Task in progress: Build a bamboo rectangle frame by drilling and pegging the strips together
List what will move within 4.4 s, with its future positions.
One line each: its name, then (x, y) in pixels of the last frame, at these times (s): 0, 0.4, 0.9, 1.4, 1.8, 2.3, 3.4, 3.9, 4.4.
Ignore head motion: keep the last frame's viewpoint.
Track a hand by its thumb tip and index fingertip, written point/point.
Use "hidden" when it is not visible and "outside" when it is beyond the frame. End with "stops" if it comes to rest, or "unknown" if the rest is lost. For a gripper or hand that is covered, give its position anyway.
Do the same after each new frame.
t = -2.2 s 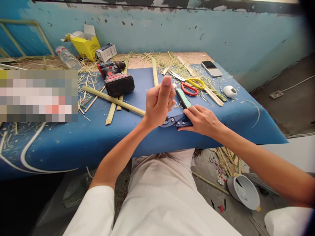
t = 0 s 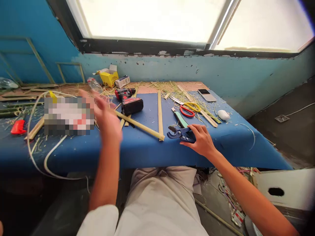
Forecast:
dark blue cutting pliers: (182, 134) (181, 128) (177, 103) (167, 95) stops
long bamboo strip: (135, 123) (135, 123) (131, 122) (132, 122) (135, 122) (121, 133) (119, 133) stops
short bamboo strip: (160, 114) (160, 114) (160, 114) (161, 114) (167, 114) (160, 114) stops
right hand: (181, 141)/(186, 125) (179, 136)/(186, 122) (173, 110)/(184, 107) (162, 104)/(165, 104) (177, 132)/(175, 129) (168, 138)/(166, 134) (167, 134)/(165, 134) (185, 110)/(187, 108) (193, 115)/(198, 113)

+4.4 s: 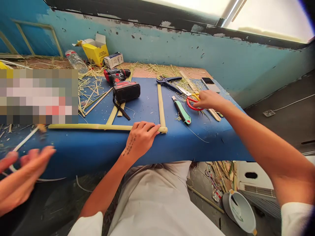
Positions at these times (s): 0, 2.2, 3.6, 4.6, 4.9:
red and yellow scissors: (192, 98) (216, 97) (209, 116) (201, 146) (196, 146)
long bamboo strip: (108, 127) (111, 133) (96, 134) stops
left hand: (157, 132)/(160, 126) (166, 143)/(169, 133) (152, 108)/(159, 98) (164, 124)/(172, 121) (163, 124)/(172, 120)
right hand: (195, 107)/(201, 105) (202, 96)/(206, 101) (190, 118)/(199, 124) (195, 147)/(202, 151) (195, 147)/(200, 152)

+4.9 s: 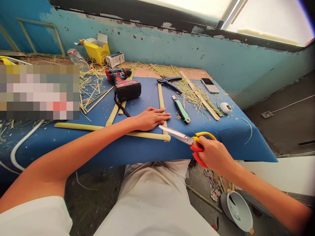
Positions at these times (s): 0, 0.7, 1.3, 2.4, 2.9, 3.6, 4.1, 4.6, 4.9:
red and yellow scissors: (195, 142) (198, 145) (195, 148) (193, 148) (192, 149) (191, 148) (182, 142) (179, 145) (179, 145)
long bamboo strip: (98, 128) (98, 128) (98, 128) (98, 128) (98, 128) (98, 128) (108, 131) stops
left hand: (163, 122)/(172, 118) (163, 122)/(171, 118) (164, 121)/(171, 118) (164, 121)/(171, 117) (163, 121)/(171, 117) (157, 117)/(162, 114) (138, 137)/(144, 133) stops
right hand: (194, 145)/(199, 150) (195, 149)/(199, 153) (197, 151)/(202, 156) (198, 152)/(200, 154) (198, 152)/(201, 155) (190, 153)/(192, 149) (184, 147)/(184, 142) (183, 149)/(183, 146) (182, 151)/(182, 144)

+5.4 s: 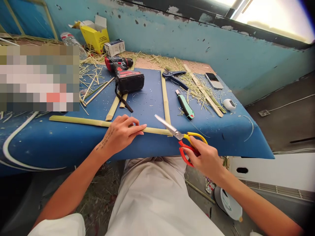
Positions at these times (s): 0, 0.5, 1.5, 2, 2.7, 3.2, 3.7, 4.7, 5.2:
red and yellow scissors: (184, 140) (205, 101) (197, 86) stops
green and black utility knife: (185, 105) (185, 105) (185, 105) (185, 105) (185, 105) (180, 95) (185, 102) (178, 110) (167, 103)
long bamboo strip: (109, 124) (113, 124) (110, 119) (107, 114) (99, 114) (101, 120) (102, 119) (102, 115) (101, 116)
short bamboo strip: (165, 100) (165, 100) (160, 92) (160, 78) (168, 69) (157, 90) stops
left hand: (141, 130)/(147, 126) (155, 137)/(156, 127) (160, 121)/(166, 116) (153, 113)/(156, 105) (151, 114)/(155, 106) (149, 120)/(151, 114) (146, 118)/(149, 115) stops
right hand: (186, 147)/(185, 139) (201, 102)/(205, 104) (157, 105)/(166, 109) (162, 86)/(165, 96) (167, 85)/(167, 95) (172, 101)/(176, 95) (185, 104)/(179, 97) (180, 113)/(170, 111) (173, 103)/(168, 103)

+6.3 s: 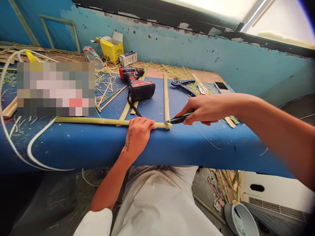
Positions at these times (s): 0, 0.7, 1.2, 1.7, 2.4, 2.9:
green and black utility knife: (181, 119) (177, 120) (174, 122) (182, 110) (184, 124) (186, 119)
left hand: (155, 125)/(155, 124) (154, 124)/(154, 127) (152, 124)/(147, 116) (152, 123)/(151, 118) (158, 116)/(157, 120) (157, 110)/(154, 114)
right hand: (184, 121)/(178, 121) (176, 123)/(179, 128) (172, 129)/(174, 129) (181, 115)/(175, 105) (183, 128)/(178, 117) (185, 124)/(187, 111)

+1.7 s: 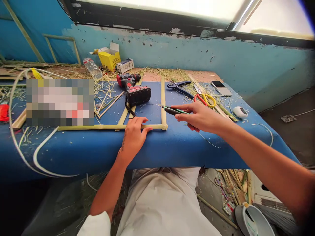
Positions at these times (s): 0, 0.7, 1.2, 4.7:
green and black utility knife: (177, 112) (181, 125) (183, 120) hidden
long bamboo strip: (112, 127) (115, 127) (117, 125) (122, 121)
left hand: (149, 126)/(148, 121) (155, 119)/(154, 123) (153, 113)/(151, 118) (146, 127)/(142, 113)
right hand: (175, 117)/(170, 108) (179, 130)/(175, 119) (181, 125)/(182, 113) unknown

